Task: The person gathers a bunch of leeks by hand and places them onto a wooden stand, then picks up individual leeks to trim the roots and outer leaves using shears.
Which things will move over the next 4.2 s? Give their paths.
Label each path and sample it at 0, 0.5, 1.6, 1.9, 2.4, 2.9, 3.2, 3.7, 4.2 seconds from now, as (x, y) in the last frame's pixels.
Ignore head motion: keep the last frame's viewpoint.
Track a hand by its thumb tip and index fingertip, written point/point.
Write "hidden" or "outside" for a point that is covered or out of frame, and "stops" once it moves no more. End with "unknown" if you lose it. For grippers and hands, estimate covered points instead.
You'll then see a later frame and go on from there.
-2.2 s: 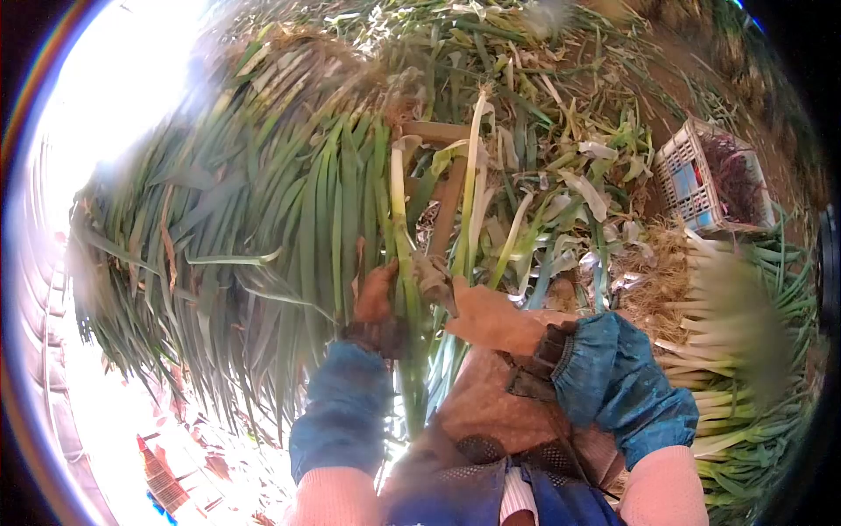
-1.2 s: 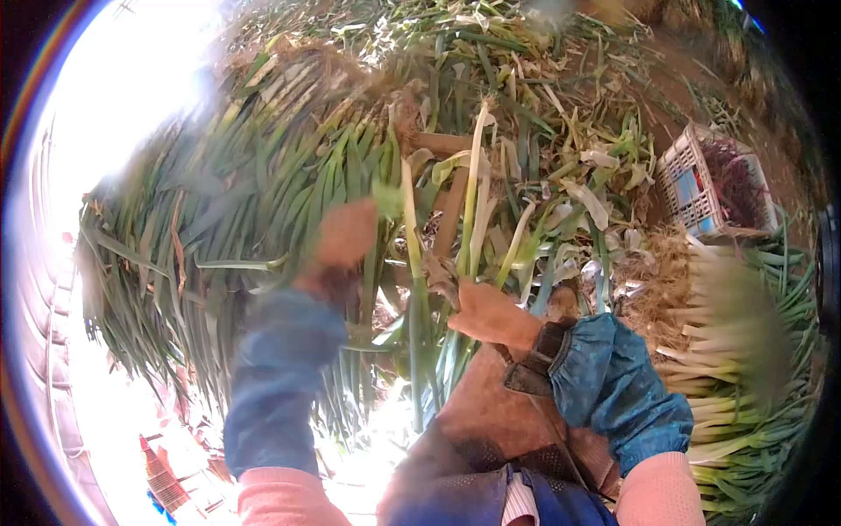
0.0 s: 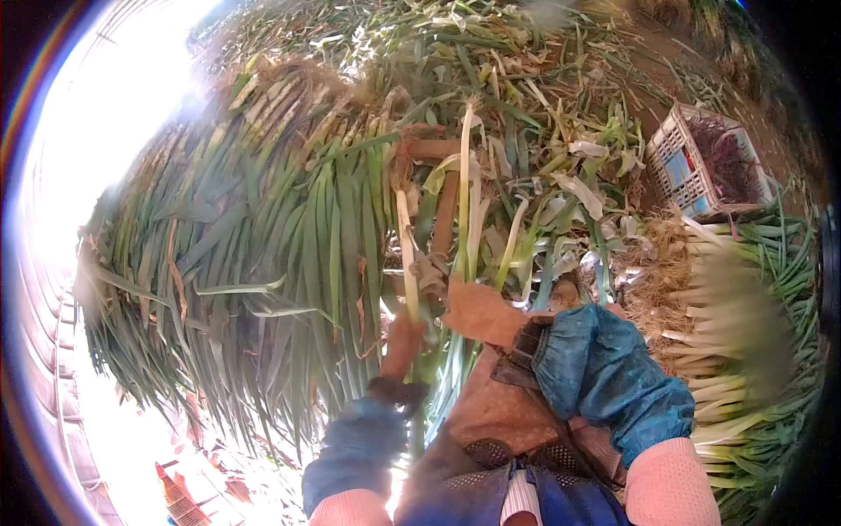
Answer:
metal shears: (432, 276) (429, 268) (409, 258) (416, 254) (422, 310) (431, 315) (437, 316) (432, 283) (431, 302)
leek: (413, 305) (412, 312) (474, 279) stops
leek: hidden (370, 236) (379, 243) (394, 285) (397, 296) (392, 288) (389, 294) (399, 296) (398, 283)
left hand: (424, 322)/(416, 310) (424, 329)/(417, 311) (390, 295)/(383, 287) (409, 345)/(402, 331) (404, 319)/(397, 313) (401, 312)/(391, 309) (395, 305)/(378, 302) (402, 299)/(380, 289) (406, 288)/(388, 280)
right hand: (454, 308)/(462, 294) (443, 306)/(455, 287) (428, 293)/(441, 266) (434, 294)/(444, 270) (444, 345)/(452, 322) (458, 363)/(467, 334) (463, 357)/(471, 330) (446, 322)/(457, 301) (450, 341)/(457, 318)

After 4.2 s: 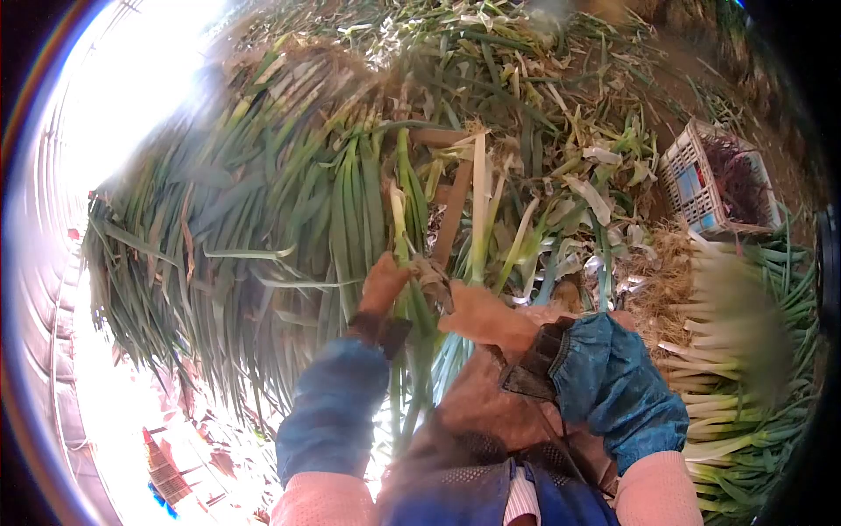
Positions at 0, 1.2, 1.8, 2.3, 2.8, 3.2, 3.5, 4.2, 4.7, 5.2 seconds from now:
metal shears: (432, 280) (469, 225) (457, 216) (454, 209) (423, 250) (426, 253) (427, 237) (425, 250) (428, 232) (437, 216)
leek: (402, 255) (412, 194) (483, 219) (468, 231) stops
leek: hidden hidden (402, 181) (407, 185) (398, 241) (401, 266) (398, 228) (403, 266) (408, 274) (420, 222)
left hand: (410, 269)/(393, 259) (418, 230)/(403, 201) (471, 308)/(460, 277) (418, 214)/(404, 208) (410, 289)/(404, 276) (416, 324)/(409, 307) (411, 248)/(399, 235) (413, 294)/(399, 275) (420, 305)/(410, 287) (435, 248)/(426, 240)
right hand: (446, 319)/(455, 298) (473, 276)/(488, 260) (474, 246)/(486, 232) (460, 245)/(477, 230) (435, 284)/(447, 260) (437, 289)/(451, 265) (444, 274)/(458, 254) (437, 289)/(452, 265) (439, 249)/(449, 240) (449, 256)/(461, 239)

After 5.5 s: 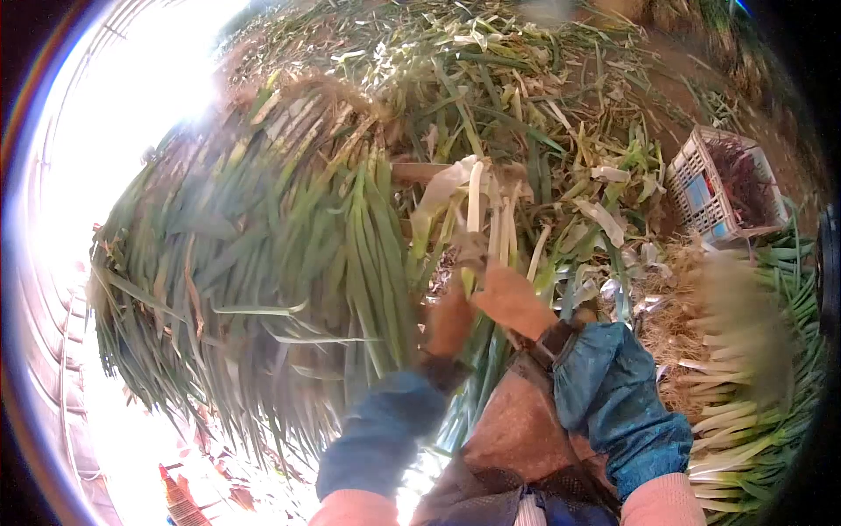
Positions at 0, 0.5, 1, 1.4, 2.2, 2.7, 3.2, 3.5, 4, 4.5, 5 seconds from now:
metal shears: (470, 252) (461, 251) (411, 307) (425, 308) (432, 330) (435, 353) (415, 308) (416, 305) (459, 280) (423, 313) (421, 328)
leek: (470, 270) (495, 296) (495, 296) (495, 296) (495, 296) (495, 296) (495, 296) (495, 296) (495, 296) hidden hidden
leek: (360, 217) (360, 215) (388, 288) (400, 306) (402, 303) (398, 305) (407, 369) (409, 383) (495, 293) stops
leek: hidden hidden hidden hidden hidden hidden hidden (373, 235) (376, 241) (390, 275) (401, 341)
left hand: (472, 298)/(467, 294) (368, 251)/(359, 243) (416, 355)/(413, 350) (436, 389)/(423, 376) (421, 327)/(404, 323) (415, 333)/(401, 327) (422, 403)/(402, 382) (426, 412)/(407, 388) (406, 266)/(399, 260) (403, 294)/(390, 283) (416, 379)/(399, 353)
right hand: (481, 292)/(498, 268) (467, 299)/(484, 275) (434, 346)/(444, 317) (444, 347)/(453, 320) (455, 370)/(465, 348) (461, 393)/(469, 371) (435, 342)/(444, 327) (436, 339)/(444, 320) (470, 307)/(486, 285) (450, 350)/(459, 331) (442, 365)/(453, 339)

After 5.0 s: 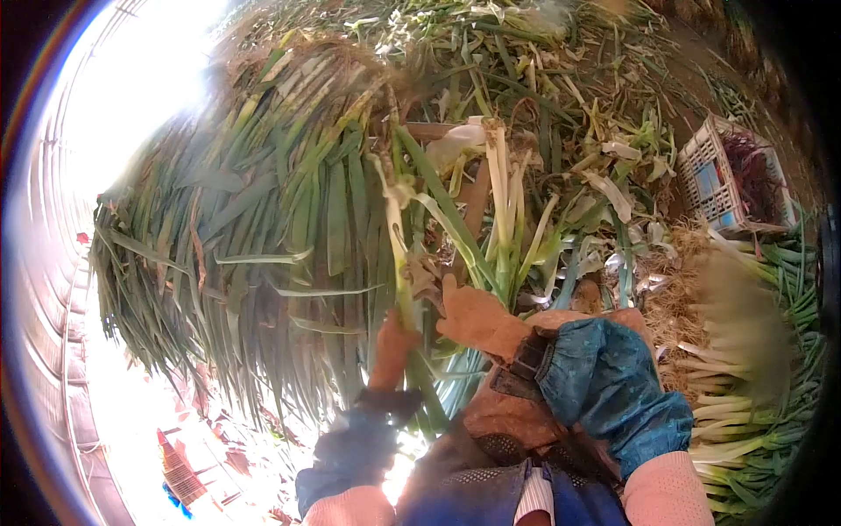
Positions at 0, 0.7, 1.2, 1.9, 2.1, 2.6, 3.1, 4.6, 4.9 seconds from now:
metal shears: (424, 277) (413, 252) (422, 242) (431, 247) (432, 244) (449, 222) (456, 215) (429, 263) (437, 260)
leek: (403, 289) (409, 317) (424, 320) (435, 316) (436, 315) (442, 299) (488, 230) stops
leek: hidden hidden hidden hidden hidden (398, 211) (399, 207) (407, 231) (410, 256)
left hand: (416, 333)/(401, 307) (420, 373)/(409, 346) (436, 379)/(422, 348) (443, 377)/(425, 345) (445, 378)/(427, 345) (448, 365)/(432, 328) (406, 243)/(390, 235) (421, 247)/(424, 248) (422, 277)/(407, 266)
right hand: (444, 316)/(457, 291) (433, 285)/(442, 262) (439, 280)/(449, 257) (451, 282)/(464, 262) (449, 277)/(465, 258) (456, 260)/(477, 236) (465, 257)/(479, 231) (447, 303)/(458, 279) (452, 287)/(464, 268)

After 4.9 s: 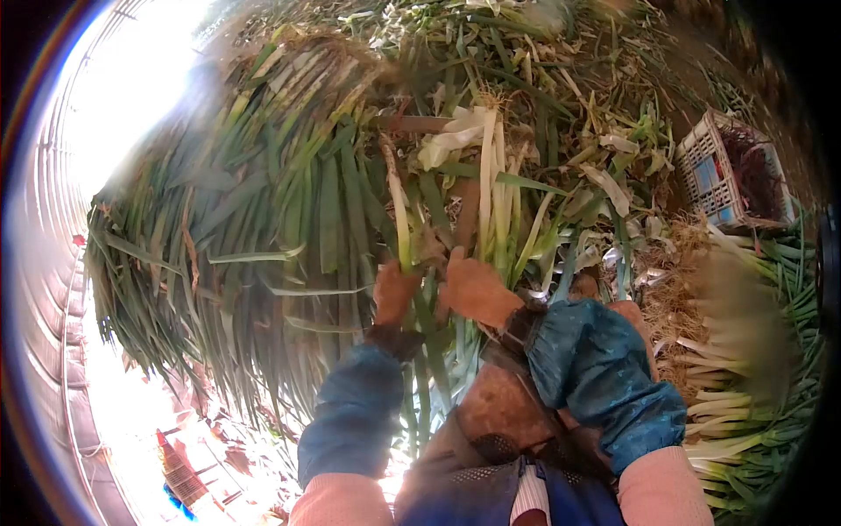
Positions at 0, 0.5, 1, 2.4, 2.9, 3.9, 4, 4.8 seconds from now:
metal shears: (432, 256) (430, 254) (429, 229) (406, 271) (401, 272) (403, 292) (404, 297) (399, 265)
leek: (405, 252) (420, 283) (421, 286) (463, 251) stops
thick leek: hidden hidden hidden (380, 220) (371, 223) (374, 264) (372, 269) (388, 297)
left hand: (417, 273)/(402, 262) (434, 314)/(423, 302) (443, 314)/(425, 309) (432, 329)/(425, 320) (371, 249)/(371, 246) (385, 295)/(389, 275) (387, 301)/(391, 277) (403, 329)/(401, 308)
right hand: (448, 284)/(460, 264) (450, 287)/(463, 267) (443, 264)/(456, 244) (427, 309)/(438, 279) (426, 303)/(435, 286) (427, 334)/(436, 308) (429, 337)/(438, 314) (425, 297)/(433, 279)

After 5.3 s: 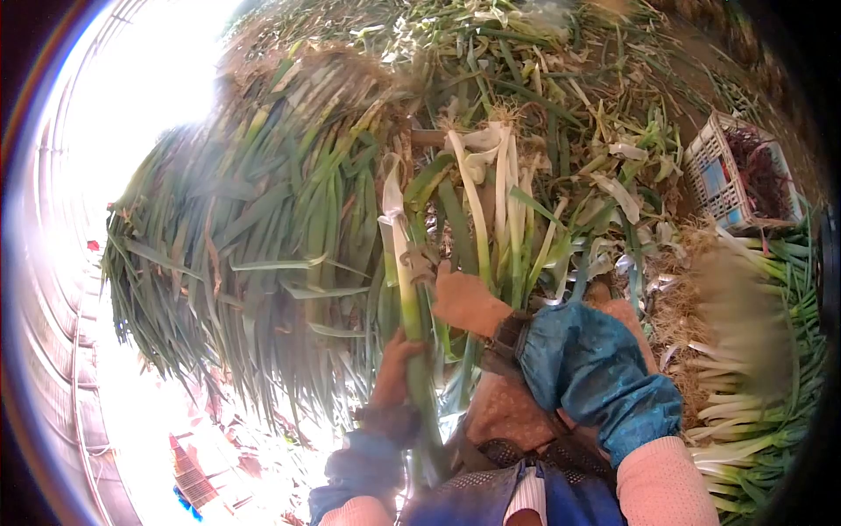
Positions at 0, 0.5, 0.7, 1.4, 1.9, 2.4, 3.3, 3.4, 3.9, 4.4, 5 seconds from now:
metal shears: (419, 266) (426, 275) (424, 258) (424, 273) (419, 251) (456, 235) (431, 286) (430, 287) (448, 265) (431, 274) (433, 290)
thick leek: (410, 309) (420, 316) (420, 318) (414, 321) (417, 309) (467, 266) (467, 256) stops
leek: (406, 224) (406, 224) (406, 224) (406, 224) (406, 224) (406, 224) (395, 238) (398, 242) (394, 239) (401, 222) (404, 255)
left hand: (418, 347)/(423, 329) (421, 356)/(434, 332) (419, 357)/(437, 332) (410, 358)/(434, 337) (412, 344)/(430, 330) (465, 289)/(465, 269) (393, 260)/(406, 260) (397, 265)/(412, 268) (372, 128)/(382, 137) (414, 246)/(398, 242) (408, 289)/(396, 281)
right hand: (445, 296)/(452, 274) (453, 309)/(461, 290) (445, 292)/(454, 272) (448, 311)/(458, 294) (444, 295)/(452, 268) (470, 270)/(485, 248) (452, 323)/(464, 301) (451, 325)/(463, 303) (466, 305)/(476, 286) (456, 316)/(466, 289) (457, 323)/(466, 302)

